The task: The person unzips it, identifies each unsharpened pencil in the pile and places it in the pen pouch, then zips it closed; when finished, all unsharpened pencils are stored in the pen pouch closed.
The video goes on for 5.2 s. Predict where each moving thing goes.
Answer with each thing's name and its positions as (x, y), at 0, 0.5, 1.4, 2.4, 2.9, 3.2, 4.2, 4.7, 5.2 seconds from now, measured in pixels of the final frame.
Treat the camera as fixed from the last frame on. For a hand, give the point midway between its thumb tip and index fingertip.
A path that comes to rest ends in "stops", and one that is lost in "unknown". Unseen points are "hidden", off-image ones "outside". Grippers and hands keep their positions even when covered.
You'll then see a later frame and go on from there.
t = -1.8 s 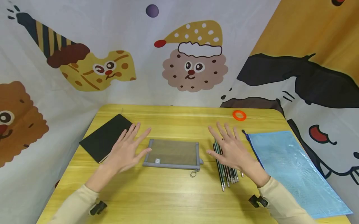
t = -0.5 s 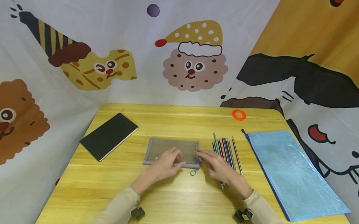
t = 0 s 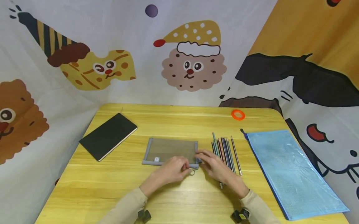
left hand: (190, 172) (192, 174) (190, 167) (178, 163) (173, 162) (170, 161) (148, 156) (140, 156) (141, 162)
right hand: (198, 161) (198, 162) (198, 164) (197, 163) (196, 164) (198, 165) (202, 164) (204, 163) (203, 155)

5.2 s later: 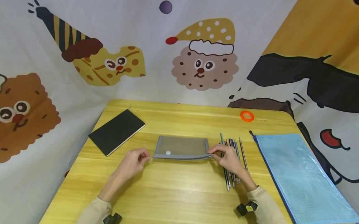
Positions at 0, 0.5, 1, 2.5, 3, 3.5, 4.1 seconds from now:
gray mesh pen pouch: (182, 147) (180, 149) (180, 149) (174, 146) (171, 148) stops
left hand: (149, 159) (150, 167) (150, 164) (169, 173) (175, 177) (179, 164) (186, 142)
right hand: (211, 156) (211, 156) (209, 159) (195, 140) (184, 134) (189, 126) (216, 132)

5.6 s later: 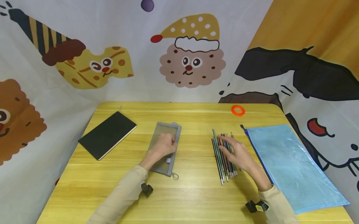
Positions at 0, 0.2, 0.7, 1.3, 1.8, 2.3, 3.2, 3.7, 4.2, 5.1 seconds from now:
dark striped unsharpened pencil: hidden hidden hidden hidden (227, 154) (230, 150) (216, 143) (200, 143) (188, 147) (179, 143)
left hand: (173, 147) (174, 146) (173, 144) (173, 144) (173, 144) (173, 144) (173, 143) (174, 141) (175, 139) (176, 139)
right hand: (221, 142) (223, 142) (233, 145) (230, 150) (229, 151) (231, 149) (217, 142) (201, 142) (188, 146) (179, 141)

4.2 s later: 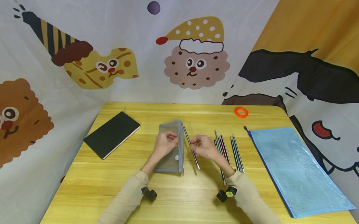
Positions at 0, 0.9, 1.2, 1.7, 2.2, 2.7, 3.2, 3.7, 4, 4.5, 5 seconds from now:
dark striped unsharpened pencil: (191, 147) (183, 143) (183, 143) (182, 143) hidden hidden hidden hidden hidden hidden hidden
right hand: (192, 146) (183, 141) (183, 141) (182, 141) (186, 140) (205, 137) (222, 140) (228, 147) (229, 151) (229, 151) (228, 146)

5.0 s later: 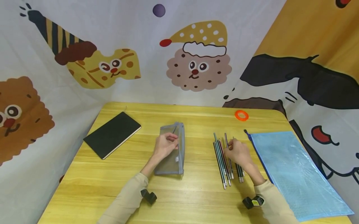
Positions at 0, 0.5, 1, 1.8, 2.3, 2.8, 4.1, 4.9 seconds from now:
dark striped unsharpened pencil: (229, 155) (222, 150) (206, 148) (188, 150) (183, 149) (182, 149) hidden hidden
right hand: (228, 149) (221, 142) (204, 140) (186, 142) (183, 141) (183, 141) (209, 136) (221, 145)

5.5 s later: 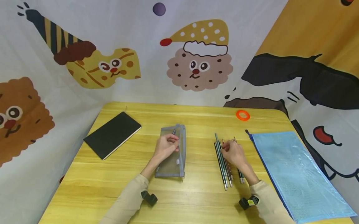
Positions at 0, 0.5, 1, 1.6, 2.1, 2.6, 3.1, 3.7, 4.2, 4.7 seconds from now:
dark striped unsharpened pencil: (226, 164) (227, 164) (228, 163) (225, 156) (209, 151) (194, 149) (188, 150) (185, 149) (182, 149) hidden
right hand: (224, 150) (226, 154) (229, 156) (224, 146) (211, 140) (194, 138) (187, 140) (186, 140) (184, 146) (189, 146)

